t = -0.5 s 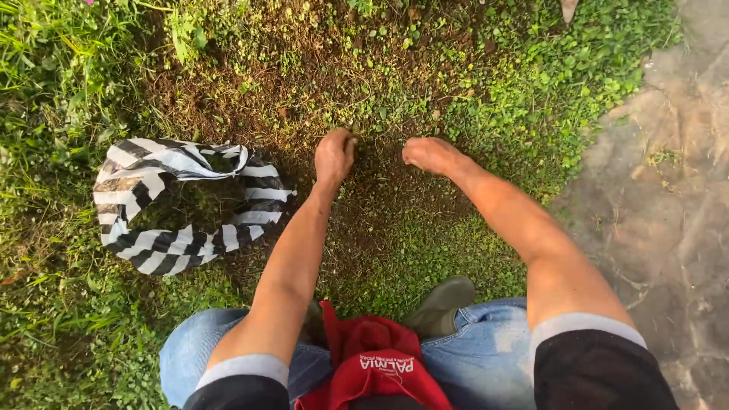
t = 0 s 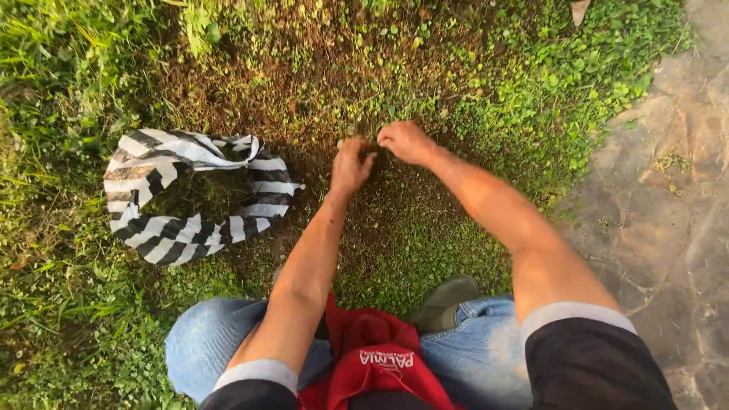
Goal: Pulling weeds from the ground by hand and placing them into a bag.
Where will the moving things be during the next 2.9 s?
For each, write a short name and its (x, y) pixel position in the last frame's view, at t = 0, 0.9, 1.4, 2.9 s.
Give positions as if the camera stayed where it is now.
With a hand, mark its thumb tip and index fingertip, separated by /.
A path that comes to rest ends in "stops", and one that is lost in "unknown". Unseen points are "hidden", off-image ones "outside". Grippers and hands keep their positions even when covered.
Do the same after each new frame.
small tuft of weeds: (367, 148) (372, 147) (338, 115) (383, 148)
small tuft of weeds: hidden hidden (414, 159) (444, 188)
left hand: (368, 155)/(364, 147) (373, 154)/(370, 149) (343, 118)/(342, 111) (389, 148)/(390, 150)
right hand: (381, 143)/(381, 145) (402, 159)/(404, 161) (413, 170)/(411, 170) (441, 178)/(443, 185)

